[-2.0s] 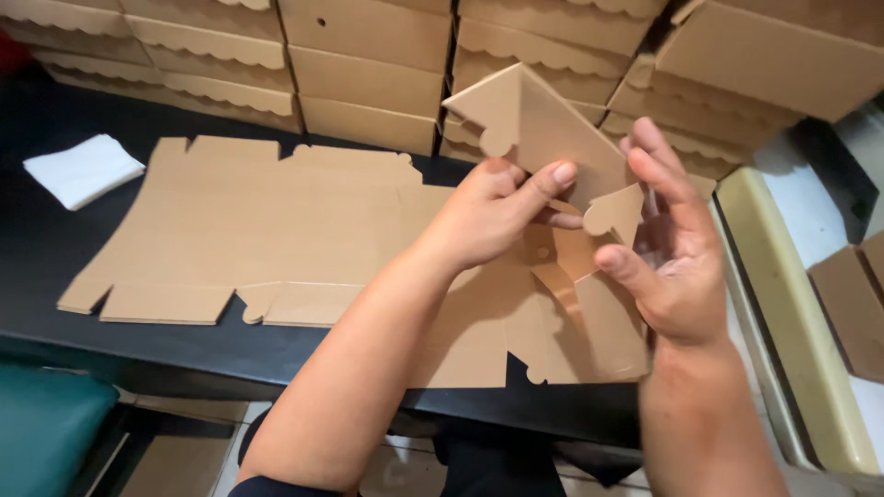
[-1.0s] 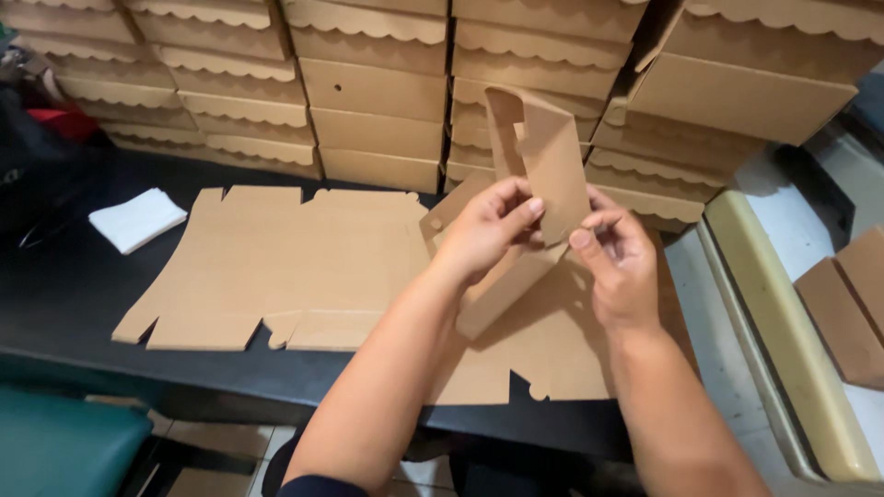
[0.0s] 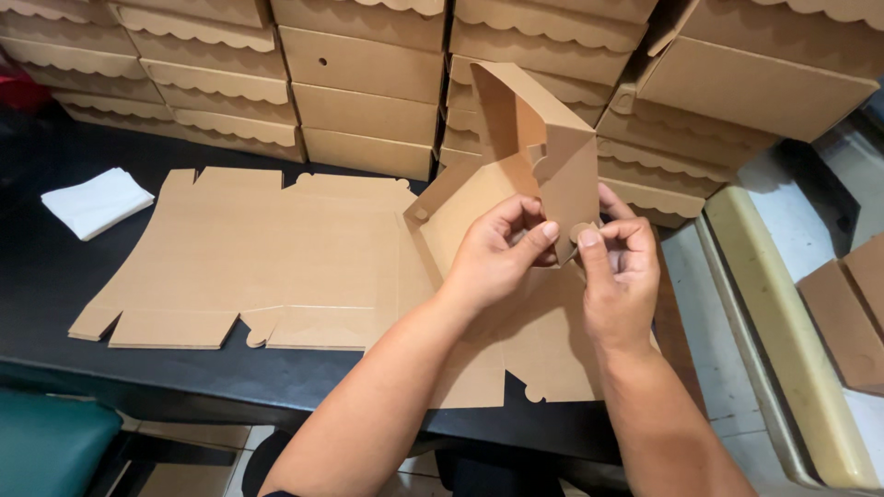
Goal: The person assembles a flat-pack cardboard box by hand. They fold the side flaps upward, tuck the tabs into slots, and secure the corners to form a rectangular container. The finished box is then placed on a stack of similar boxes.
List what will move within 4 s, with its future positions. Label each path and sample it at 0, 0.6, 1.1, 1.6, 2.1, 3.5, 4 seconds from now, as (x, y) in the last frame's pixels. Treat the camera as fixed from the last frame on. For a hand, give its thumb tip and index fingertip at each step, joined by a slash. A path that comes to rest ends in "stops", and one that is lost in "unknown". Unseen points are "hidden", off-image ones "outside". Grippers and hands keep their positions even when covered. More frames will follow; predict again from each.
brown cardboard box: (511, 186) (506, 183) (507, 179) (507, 183) (510, 182) (530, 199) (519, 215)
left hand: (552, 227)/(553, 220) (557, 232)/(558, 225) (555, 232)/(554, 225) (550, 235)/(548, 227) (546, 230)/(544, 221) (580, 289)/(627, 233) (577, 239)/(582, 218)
right hand: (588, 233)/(598, 236) (587, 235)/(597, 239) (577, 239)/(588, 243) (586, 233)/(588, 237) (575, 242)/(602, 211) (626, 250)/(683, 189) (596, 236)/(607, 227)

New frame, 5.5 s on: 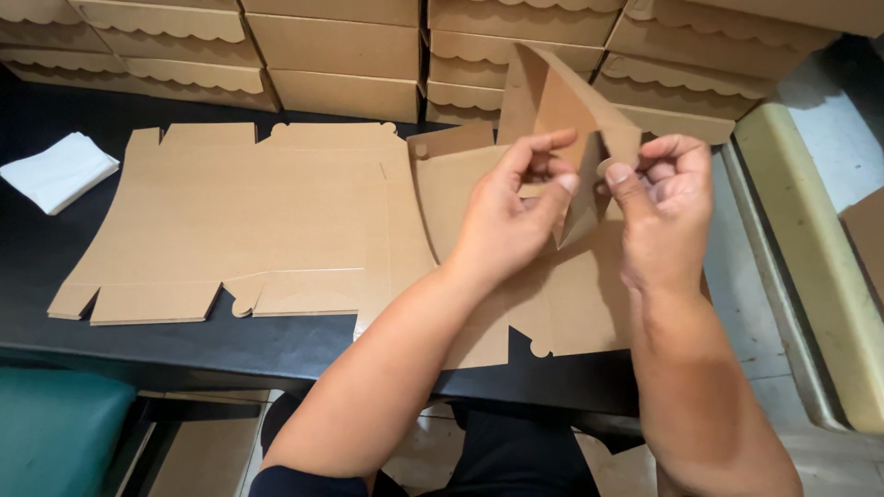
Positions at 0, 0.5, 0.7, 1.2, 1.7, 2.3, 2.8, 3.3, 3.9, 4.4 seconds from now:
brown cardboard box: (525, 159) (508, 164) (507, 165) (508, 167) (507, 161) (502, 164) (502, 165) (500, 162) stops
left hand: (573, 184)/(568, 141) (559, 183)/(561, 174) (558, 187)/(560, 180) (565, 195)/(557, 187) (568, 192)/(566, 185) (567, 184)/(569, 184) (574, 195)/(563, 193) (570, 193)/(564, 190) (562, 186)/(555, 187) (564, 188)/(551, 187)
right hand: (611, 169)/(650, 148) (592, 179)/(627, 158) (593, 179)/(629, 161) (594, 175)/(634, 158) (590, 178)/(635, 156) (598, 176)/(632, 159) (602, 175)/(634, 160) (594, 177)/(628, 157) (597, 176)/(619, 156) (586, 174)/(613, 160)

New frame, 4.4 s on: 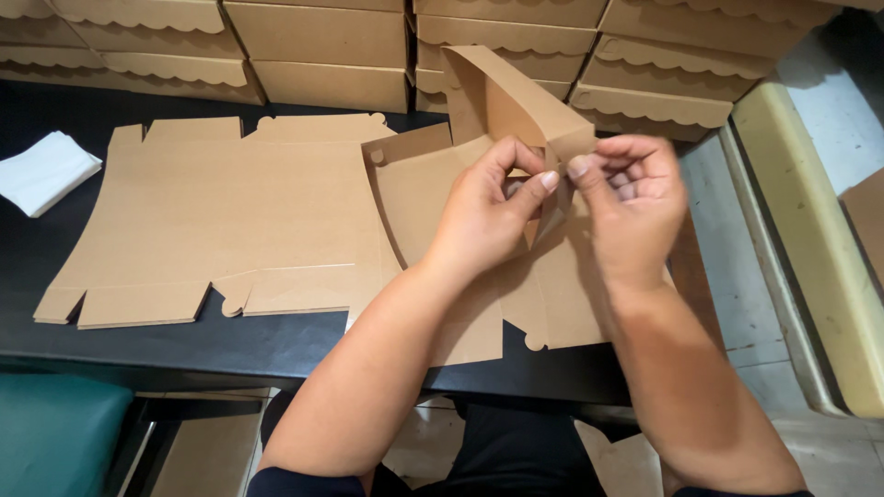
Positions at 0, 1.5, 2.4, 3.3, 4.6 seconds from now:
brown cardboard box: (481, 152) (459, 180) (501, 195) (497, 213) (537, 146)
left hand: (554, 177)/(541, 176) (548, 192)/(523, 144) (562, 311)/(603, 277) (397, 166)/(396, 135) (387, 121)/(451, 117)
right hand: (576, 162)/(604, 146) (551, 182)/(559, 159) (613, 134)/(605, 139) (604, 152)/(589, 128) (669, 123)/(619, 95)

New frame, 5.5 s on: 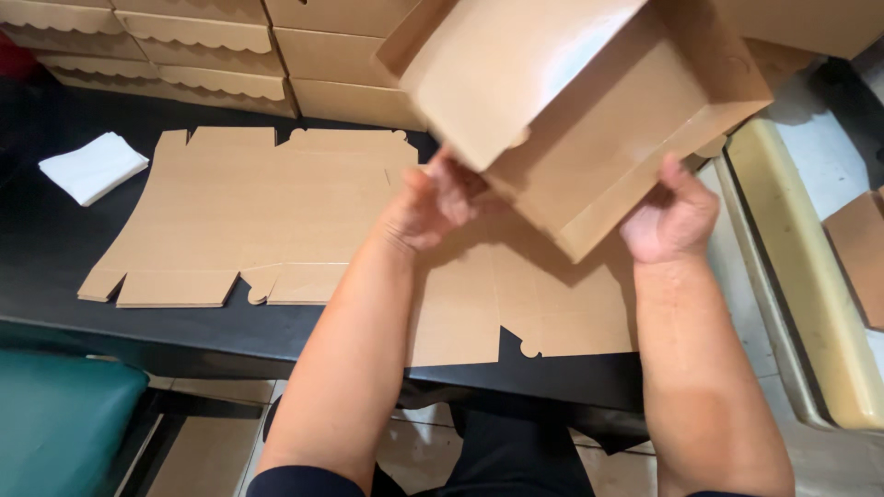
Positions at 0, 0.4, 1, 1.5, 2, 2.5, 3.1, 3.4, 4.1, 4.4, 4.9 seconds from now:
brown cardboard box: (573, 97) (529, 136) (539, 180) (546, 175) (538, 177) (535, 178) (530, 181) (530, 182) (529, 177) (536, 179) (537, 175)
left hand: (406, 180)/(477, 133) (445, 138)/(459, 136) (472, 155)/(475, 164) (476, 157)/(482, 157) (462, 146)/(471, 148) (465, 149)/(474, 147) (466, 146)/(473, 146) (468, 148)/(474, 151) (461, 144)/(471, 138) (482, 174)/(481, 145) (473, 152)/(470, 130)
right hand: (670, 160)/(654, 114) (741, 133)/(676, 111) (605, 181)/(591, 154) (599, 172)/(597, 141) (602, 166)/(584, 163) (590, 174)/(576, 166) (585, 179)/(575, 164) (587, 178)/(577, 161) (570, 190)/(569, 169) (583, 174)/(579, 157) (647, 146)/(617, 132)

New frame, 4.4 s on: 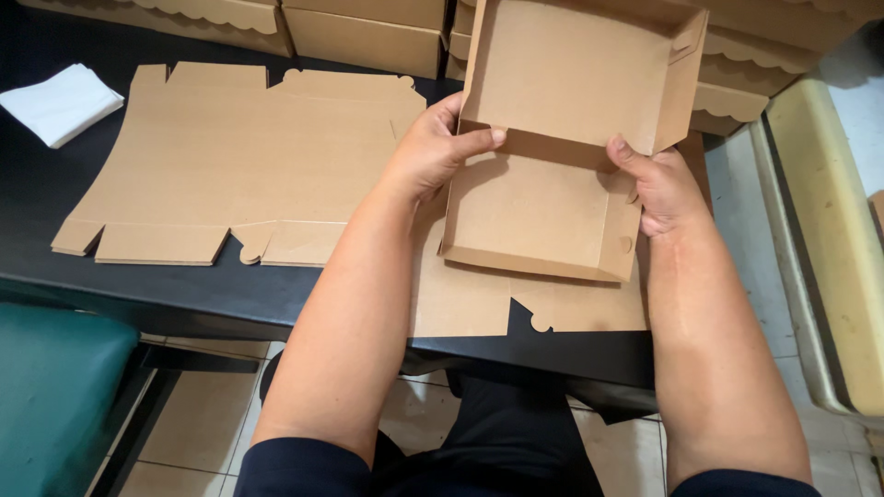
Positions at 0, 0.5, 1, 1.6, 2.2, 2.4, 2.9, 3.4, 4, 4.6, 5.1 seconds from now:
brown cardboard box: (559, 144) (561, 139) (568, 131) (561, 163) (555, 211) (559, 208) (539, 215) stops
left hand: (501, 136)/(500, 103) (492, 111)/(489, 84) (465, 91)/(467, 48) (462, 153)/(462, 107) (452, 195)/(470, 169) (411, 202)/(427, 150) (471, 255)/(427, 201) (463, 249)/(424, 206) (465, 252)/(431, 215) (455, 244)/(431, 199) (457, 246)/(433, 201)
right hand: (612, 139)/(607, 119) (689, 109)/(653, 92) (639, 147)/(643, 121) (658, 157)/(648, 140) (630, 235)/(637, 181) (658, 240)/(660, 174) (614, 263)/(615, 205) (610, 266)/(609, 209) stops

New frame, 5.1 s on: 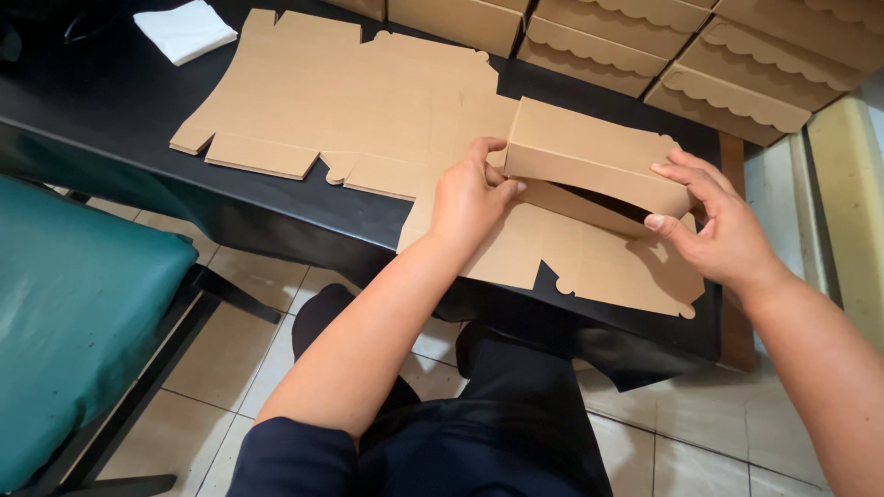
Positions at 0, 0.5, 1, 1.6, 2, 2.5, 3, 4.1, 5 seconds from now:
brown cardboard box: (591, 168) (594, 164) (607, 163) (606, 155) (599, 147) (590, 146) (580, 132) (575, 129) (619, 108)
left hand: (518, 186)/(503, 144) (522, 175)/(511, 133) (503, 182)/(532, 118) (519, 164)/(537, 113) (607, 238)/(622, 209) (595, 231)/(621, 199) (605, 218)/(603, 194) (575, 187)/(569, 154) (592, 122)/(590, 87)
right hand: (649, 221)/(655, 170) (640, 224)/(650, 174) (567, 243)/(562, 224) (642, 237)/(668, 173) (647, 200)/(662, 168) (629, 213)/(659, 162) (617, 209)/(651, 142) (615, 206)/(624, 166) (597, 162)/(656, 109)

